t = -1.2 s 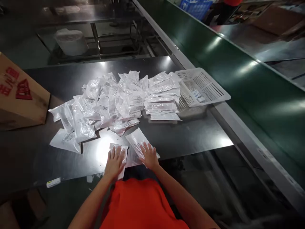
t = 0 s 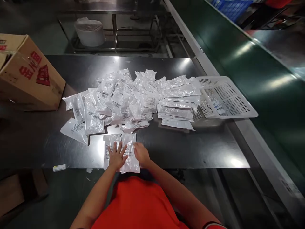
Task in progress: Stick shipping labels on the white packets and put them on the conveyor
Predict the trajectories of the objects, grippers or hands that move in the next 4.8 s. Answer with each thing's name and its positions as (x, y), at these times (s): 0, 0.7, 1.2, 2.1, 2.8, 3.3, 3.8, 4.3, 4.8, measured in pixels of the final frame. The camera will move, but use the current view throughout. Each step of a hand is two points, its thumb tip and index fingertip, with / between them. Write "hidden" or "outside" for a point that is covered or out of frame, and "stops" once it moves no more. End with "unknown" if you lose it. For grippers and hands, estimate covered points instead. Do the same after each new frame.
white plastic packet: (130, 153) (124, 146) stops
white plastic packet: hidden (152, 145) (147, 149) (142, 147) stops
white plastic packet: hidden hidden hidden (145, 117) (166, 146) (164, 147) (171, 145) (162, 147) (165, 145)
left hand: (127, 155)/(127, 145) (121, 148)/(120, 139) unknown
right hand: (135, 148)/(132, 143) (150, 149)/(154, 144) (150, 145)/(153, 143) (135, 126)/(137, 115) (171, 158)/(163, 152) (161, 148)/(159, 141) (162, 134)/(164, 137) (157, 145)/(160, 141) (154, 112)/(151, 103)

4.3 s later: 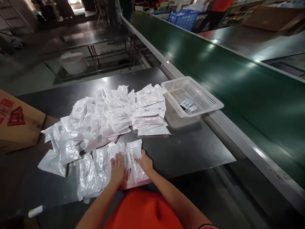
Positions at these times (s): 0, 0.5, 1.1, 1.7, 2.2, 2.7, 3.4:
white plastic packet: hidden (120, 121) (157, 124) (145, 155) (147, 159) stops
white plastic packet: hidden hidden hidden hidden hidden (155, 111) (189, 150)
left hand: (126, 168)/(124, 155) (137, 174)/(136, 158) (135, 155)/(132, 149) (151, 164)/(148, 151) (156, 178)/(155, 162) (164, 180)/(163, 162) (160, 180)/(159, 161)
right hand: (136, 159)/(139, 153) (126, 125)/(122, 118) (162, 120)/(163, 124) (159, 155)/(156, 148) (159, 160)/(158, 150) (164, 112)/(159, 113) (179, 147)/(177, 140)

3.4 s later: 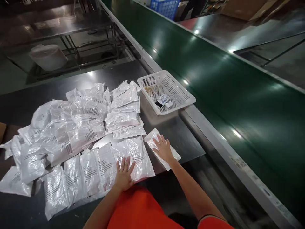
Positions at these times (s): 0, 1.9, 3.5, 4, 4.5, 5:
white plastic packet: (162, 149) (153, 153) stops
white plastic packet: hidden (218, 162) hidden (174, 148) stops
left hand: (135, 181)/(135, 162) (130, 178)/(132, 162) outside outside outside outside
right hand: (154, 146)/(153, 138) (218, 148)/(221, 150) unknown

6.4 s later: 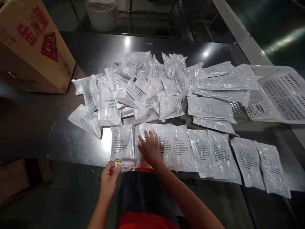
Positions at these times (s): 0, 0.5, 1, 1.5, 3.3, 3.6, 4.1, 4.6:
strip of shipping labels: (124, 166) (120, 168) (118, 181) hidden (147, 194) (153, 184) (165, 191) (178, 185)
left hand: (120, 164)/(120, 169) (119, 171)/(120, 170) (119, 191)/(120, 188) unknown
right hand: (138, 145)/(137, 137) (121, 156)/(122, 159) (120, 132)/(121, 130) (113, 146)/(110, 137) (136, 142)/(133, 134) (156, 159)/(150, 153) (155, 149)/(155, 137) (181, 149)/(170, 147)

